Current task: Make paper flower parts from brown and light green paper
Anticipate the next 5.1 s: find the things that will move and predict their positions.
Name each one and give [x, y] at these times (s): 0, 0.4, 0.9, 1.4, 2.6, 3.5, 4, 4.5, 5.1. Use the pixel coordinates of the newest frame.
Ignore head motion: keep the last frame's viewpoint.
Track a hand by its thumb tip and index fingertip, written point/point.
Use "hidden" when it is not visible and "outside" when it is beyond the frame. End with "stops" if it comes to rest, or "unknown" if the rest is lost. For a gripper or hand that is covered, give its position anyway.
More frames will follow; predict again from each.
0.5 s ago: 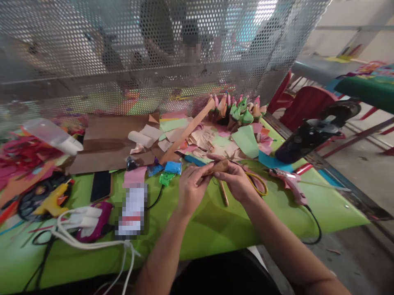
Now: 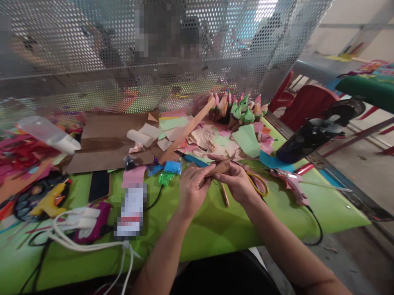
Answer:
left hand: [211, 175]/[216, 165] [211, 175]/[216, 166] [210, 174]/[215, 165] [211, 174]/[211, 164] [207, 173]/[210, 168] [208, 173]/[209, 168] stops

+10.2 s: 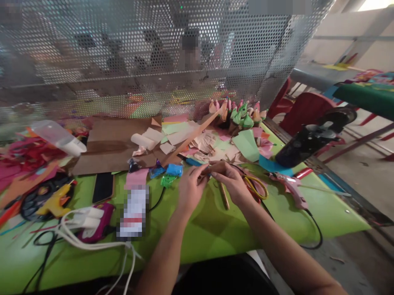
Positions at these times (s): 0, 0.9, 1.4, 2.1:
small brown paper piece: [214, 168] [211, 168] [214, 169] [196, 182]
left hand: [206, 176]/[210, 166] [209, 175]/[210, 163] [213, 178]/[213, 166] [183, 189]/[179, 176]
right hand: [211, 172]/[210, 173] [212, 175]/[214, 170] [213, 176]/[214, 165] [221, 166]/[219, 158]

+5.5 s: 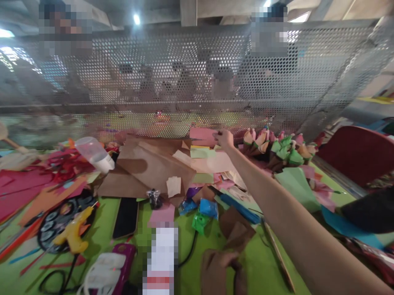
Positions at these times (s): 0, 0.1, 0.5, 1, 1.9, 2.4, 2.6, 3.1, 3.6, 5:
large light green paper sheet: [202, 164] [202, 164] [202, 164] [202, 164] [208, 172] [209, 172] [213, 166] [267, 183] hidden hidden
pink paper strip: [203, 135] [205, 127] [250, 161] stops
right hand: [213, 134]/[215, 137] [216, 128]/[217, 132] [227, 151]/[226, 146] [219, 162]/[211, 158] [214, 158]/[211, 157] [219, 166]/[214, 165] [225, 162]/[224, 161] [260, 130]/[275, 135] [374, 129]/outside unknown

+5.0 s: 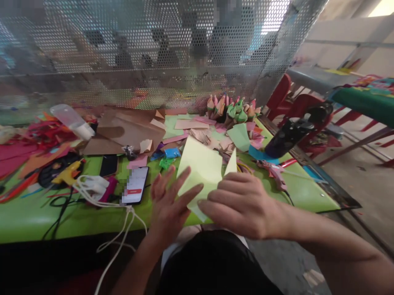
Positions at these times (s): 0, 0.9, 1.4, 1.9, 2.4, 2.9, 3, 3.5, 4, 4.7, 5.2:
large light green paper sheet: [202, 170] [197, 194] [206, 200] [203, 198] [203, 198] [200, 196] [199, 196] [198, 195] [198, 196] [200, 192] [202, 190]
left hand: [186, 198]/[199, 185] [174, 218]/[176, 215] [178, 214]/[174, 203] [176, 205]/[178, 194] [177, 203]/[179, 195] [177, 201]/[179, 193] [178, 201]/[179, 193] [178, 200]/[179, 192] [177, 199]/[181, 191] [196, 214]/[205, 199] [196, 213]/[203, 198]
right hand: [207, 212]/[204, 217] [229, 182]/[217, 172] [228, 204]/[229, 206] [226, 199]/[221, 192] [226, 200]/[220, 190] [226, 196]/[219, 187] [226, 196]/[219, 187] [226, 194]/[219, 187] [226, 194]/[221, 190] [226, 193]/[221, 189] [202, 235]/[194, 214]

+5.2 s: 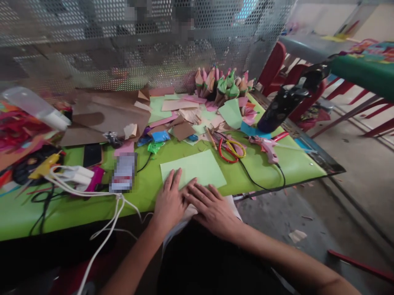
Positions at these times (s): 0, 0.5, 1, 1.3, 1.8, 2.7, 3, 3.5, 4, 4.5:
large light green paper sheet: [193, 172] [194, 176] [192, 182] [191, 183] [202, 167] [189, 175] [188, 176] [186, 175] [182, 167] [184, 163]
left hand: [189, 194]/[194, 179] [191, 196]/[196, 180] [189, 202]/[191, 184] [190, 209]/[192, 185] [168, 189]/[149, 166] [173, 167]/[181, 166] [174, 166]/[178, 170] [173, 160]/[174, 167] [184, 154]/[188, 151] [189, 187]/[193, 171]
right hand: [195, 213]/[186, 195] [223, 191]/[216, 177] [189, 164]/[183, 159] [203, 185]/[193, 170] [226, 181]/[220, 172] [203, 159]/[205, 156] [205, 155]/[207, 153] [209, 157]/[213, 156] [201, 194]/[191, 181] [202, 193]/[194, 176]

